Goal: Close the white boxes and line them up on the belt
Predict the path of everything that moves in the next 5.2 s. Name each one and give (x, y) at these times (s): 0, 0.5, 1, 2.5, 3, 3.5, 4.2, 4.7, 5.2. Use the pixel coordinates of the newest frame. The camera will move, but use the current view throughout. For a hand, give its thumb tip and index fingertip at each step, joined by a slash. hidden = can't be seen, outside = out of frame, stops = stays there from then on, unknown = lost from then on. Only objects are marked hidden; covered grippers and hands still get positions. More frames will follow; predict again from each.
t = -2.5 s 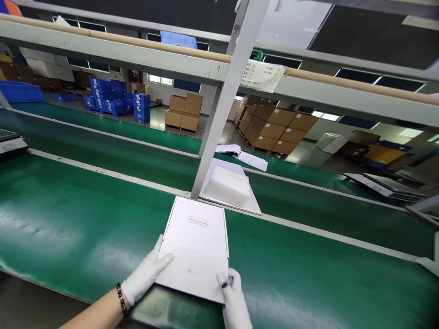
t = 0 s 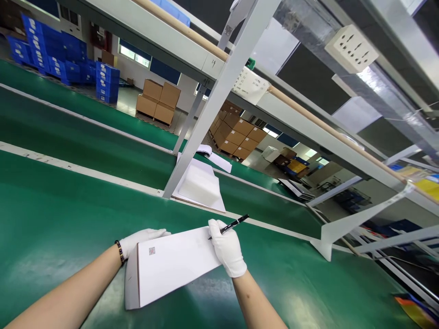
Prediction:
white cardboard box: (171, 263) (175, 268) (249, 261) hidden hidden hidden (329, 291) stops
white cardboard box: hidden hidden hidden outside (7, 216) (138, 262) (149, 251) (152, 258) (151, 276)
black pen: (230, 226) (215, 269) (195, 268) hidden hidden (156, 271) (168, 232) (233, 226) (216, 267)
right hand: (210, 219)/(214, 236) (198, 230)/(192, 226) (205, 261)/(204, 242) unknown

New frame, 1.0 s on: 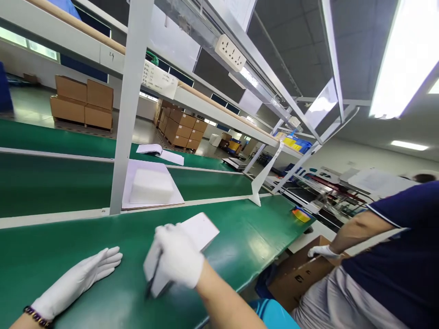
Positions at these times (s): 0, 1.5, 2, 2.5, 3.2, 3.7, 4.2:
white cardboard box: (189, 245) hidden hidden hidden (245, 236) stops
white cardboard box: hidden hidden outside (72, 317) (93, 292) (91, 300) (90, 324)
black pen: (153, 277) hidden hidden (107, 310) (117, 256) (180, 218) (166, 266)
white foam sheet: hidden hidden hidden (78, 294) (91, 284) (94, 287) hidden

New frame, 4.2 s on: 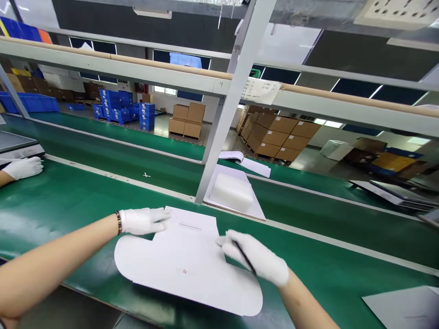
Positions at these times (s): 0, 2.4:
black pen: (245, 258) (269, 258)
left hand: (167, 231)/(173, 221) (187, 219)/(197, 241)
right hand: (222, 244)/(228, 254) (264, 272)/(251, 270)

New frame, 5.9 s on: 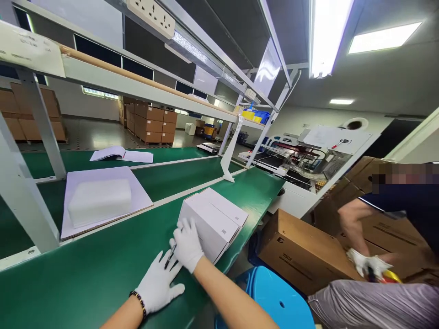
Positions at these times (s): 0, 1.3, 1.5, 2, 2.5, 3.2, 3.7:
white cardboard box: (203, 228) (189, 214) (189, 214) hidden hidden hidden hidden
black pen: (170, 256) (116, 205) (118, 205) (120, 203) (126, 204) (121, 203) (121, 203)
white foam sheet: (100, 192) (100, 192) (99, 202) (103, 203) (109, 204) (102, 206) (102, 205)
right hand: (173, 243)/(174, 241) (111, 213)/(115, 203) (112, 211)/(117, 202) (113, 211)/(119, 202) (121, 211)/(122, 199) (109, 210)/(122, 200) (108, 209)/(122, 200)

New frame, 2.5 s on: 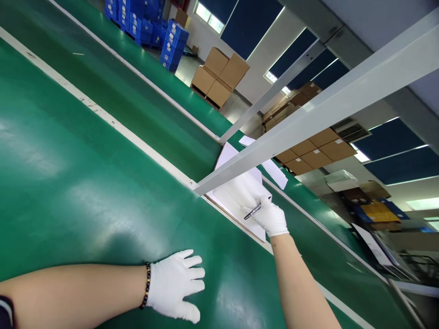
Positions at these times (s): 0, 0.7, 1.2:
right hand: (246, 208)/(255, 200) (247, 204)/(262, 206) (248, 203)/(262, 207)

